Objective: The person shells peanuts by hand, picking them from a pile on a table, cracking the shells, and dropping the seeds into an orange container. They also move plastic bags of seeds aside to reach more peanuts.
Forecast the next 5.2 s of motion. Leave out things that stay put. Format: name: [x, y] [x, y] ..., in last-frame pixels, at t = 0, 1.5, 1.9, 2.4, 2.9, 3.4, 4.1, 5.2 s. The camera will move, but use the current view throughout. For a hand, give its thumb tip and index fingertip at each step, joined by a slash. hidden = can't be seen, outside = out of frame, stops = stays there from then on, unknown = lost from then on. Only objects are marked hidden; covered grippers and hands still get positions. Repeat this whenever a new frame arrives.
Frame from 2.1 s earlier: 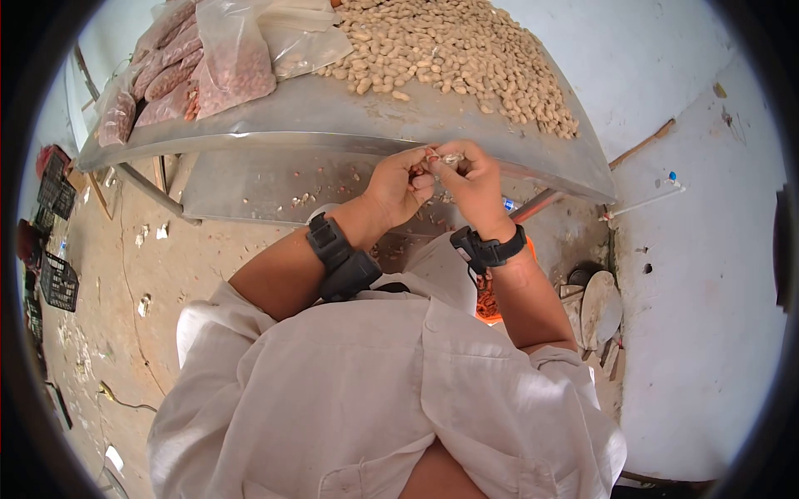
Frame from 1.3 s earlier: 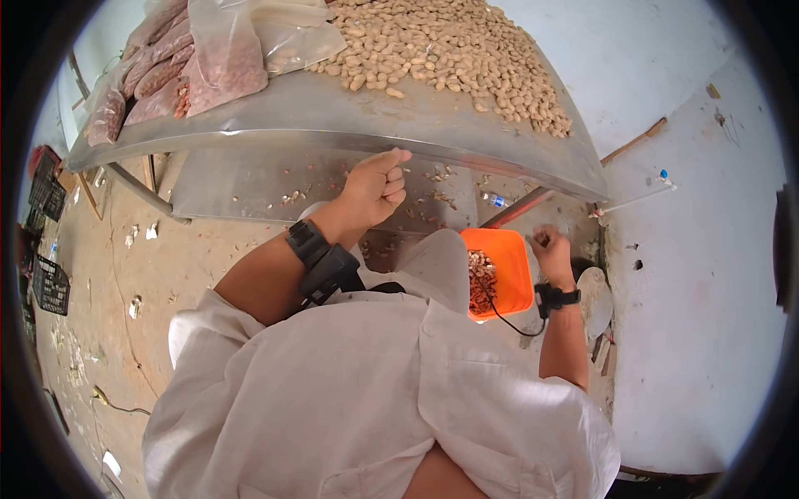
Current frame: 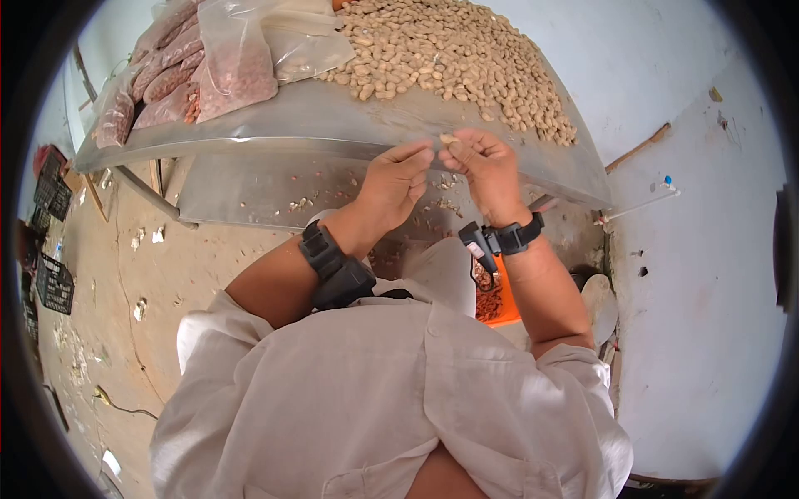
peanut in shell: [447, 140] [457, 149] [452, 150] [444, 159] [539, 209] hidden hidden hidden
left hand: [426, 152]/[433, 144] [451, 151]/[459, 151] [443, 149]/[457, 154] [440, 158]/[449, 160] [475, 183]/[483, 194] [411, 189]/[419, 200] [397, 198]/[403, 204] [474, 173]/[476, 166]
right hand: [455, 143]/[452, 135] [467, 153]/[457, 160] [461, 155]/[453, 162] [452, 168]/[453, 160] [537, 216]/[540, 210] [575, 194]/[580, 188] [518, 112]/[521, 106] [483, 182]/[483, 170]

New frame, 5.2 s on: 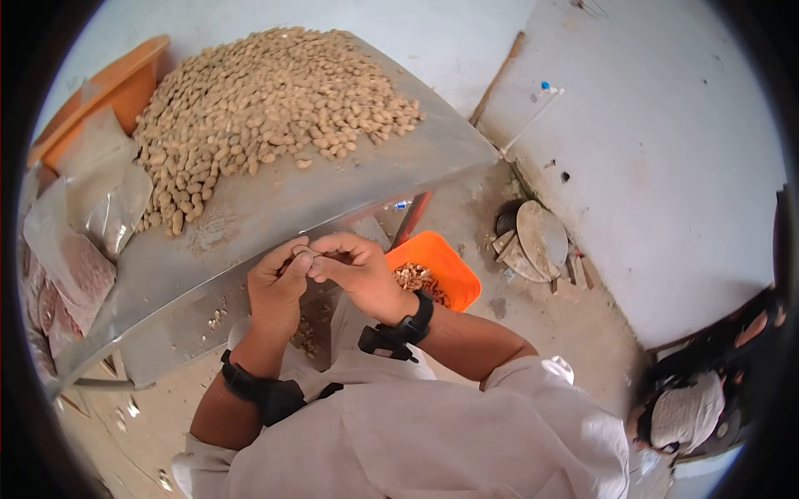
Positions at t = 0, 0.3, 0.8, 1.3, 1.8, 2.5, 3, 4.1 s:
peanut in shell: [303, 251] [306, 267] [290, 263] [277, 279] [282, 284] hidden hidden hidden
handful of red peanut kernels: hidden hidden hidden [278, 302] [282, 311] [295, 312] [288, 313] hidden
left hand: [305, 255]/[307, 241] [302, 270]/[310, 267] [287, 273]/[297, 266] [264, 282]/[280, 276] [270, 281]/[276, 290] [284, 285]/[298, 282] [279, 284]/[291, 282] [275, 266]/[290, 262]
right hand: [316, 265]/[310, 250] [314, 278]/[305, 283] [298, 273]/[299, 288] [284, 287]/[277, 285] [293, 291]/[284, 280] [408, 160]/[410, 146] [325, 115]/[312, 110] [309, 238]/[297, 224]

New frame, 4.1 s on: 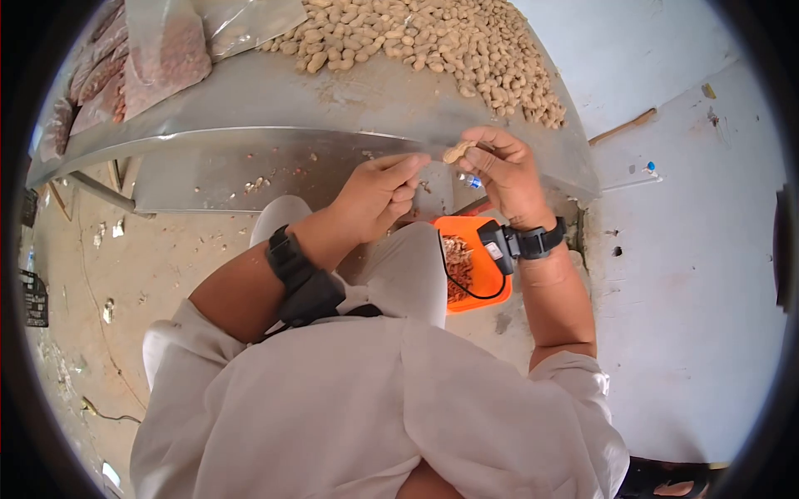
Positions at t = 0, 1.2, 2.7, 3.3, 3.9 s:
peanut in shell: [457, 152] [426, 207] [434, 175] [422, 171] [426, 158]
left hand: [414, 158]/[426, 164] [427, 217]/[424, 215] [436, 184]/[444, 174] [426, 172]/[427, 172] [422, 163]/[423, 165]
right hand: [469, 154]/[464, 136] [438, 203]/[427, 201] [451, 179]/[435, 154] [426, 188]/[415, 183] [432, 178]/[423, 175]

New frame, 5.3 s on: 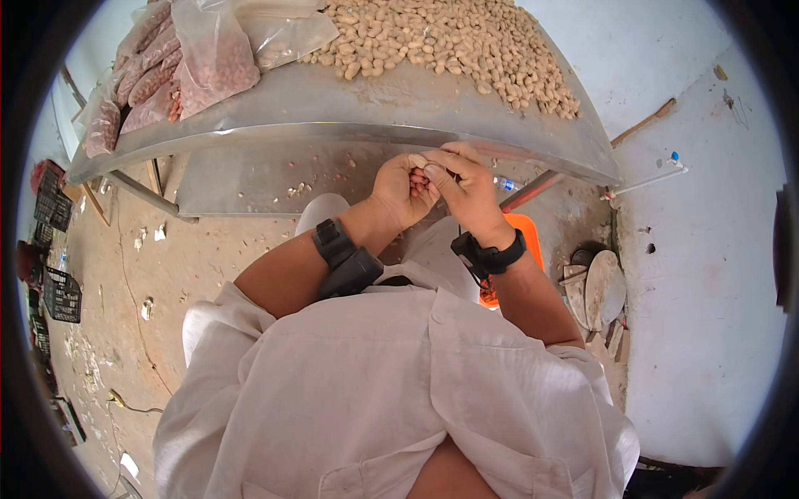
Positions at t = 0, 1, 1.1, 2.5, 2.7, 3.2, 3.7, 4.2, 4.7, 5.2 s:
peanut in shell: [421, 161] [482, 187] [505, 193] hidden hidden hidden hidden hidden hidden hidden
left hand: [422, 160]/[416, 165] [457, 180]/[465, 182] [454, 178]/[462, 182] outside outside [354, 51]/[363, 39] [357, 85]/[363, 69] [345, 80]/[348, 65] [344, 78]/[345, 64] [351, 79]/[354, 61]
right hand: [434, 168]/[427, 154] [489, 196]/[489, 187] [508, 201]/[507, 192] [514, 254]/[518, 253] [512, 253]/[517, 253] [542, 235]/[538, 233] [566, 204]/[562, 201] [579, 162]/[577, 152] [574, 146]/[566, 131] [591, 133]/[594, 122]

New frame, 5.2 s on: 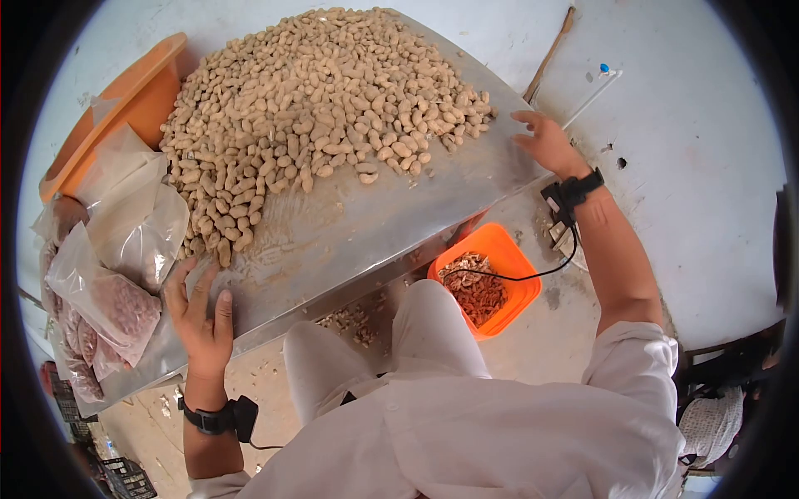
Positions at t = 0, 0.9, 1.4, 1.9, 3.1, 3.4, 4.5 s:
handful of unshelled peanuts: hidden [474, 106] [473, 104] [449, 97] [426, 141] [346, 94] hidden
left hand: [223, 293]/[212, 269] [226, 298]/[212, 272] [226, 296]/[211, 271] [227, 299]/[214, 274] [231, 318]/[217, 285] [229, 311]/[215, 282] [235, 308]/[221, 279]
right hand: [518, 139]/[516, 118] [488, 118]/[466, 88] [491, 119]/[468, 88] [461, 117]/[443, 81] [428, 179]/[434, 122] [339, 103]/[359, 67] [319, 55]/[285, 38]

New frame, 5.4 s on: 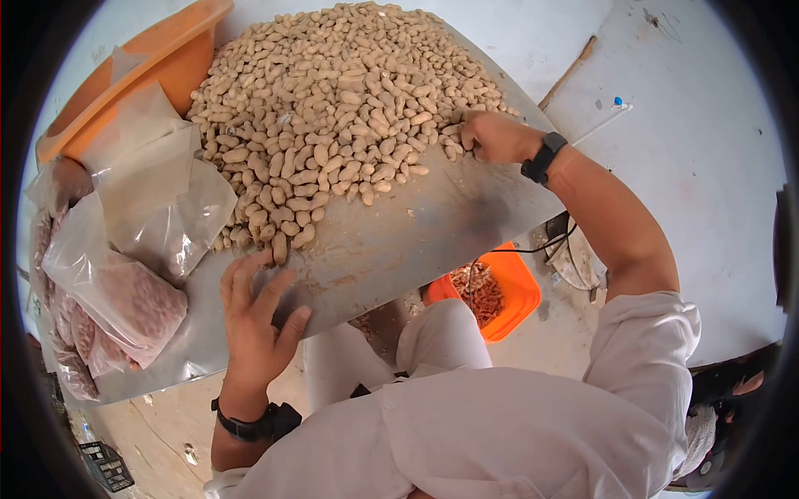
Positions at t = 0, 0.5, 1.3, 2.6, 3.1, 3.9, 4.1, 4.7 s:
right hand: [481, 149]/[476, 146] [431, 89]/[429, 80] [457, 55]/[450, 51] [470, 130]/[465, 123] [451, 132]/[453, 124] [507, 140]/[512, 138] [504, 139]/[505, 134] [465, 109]/[476, 107]

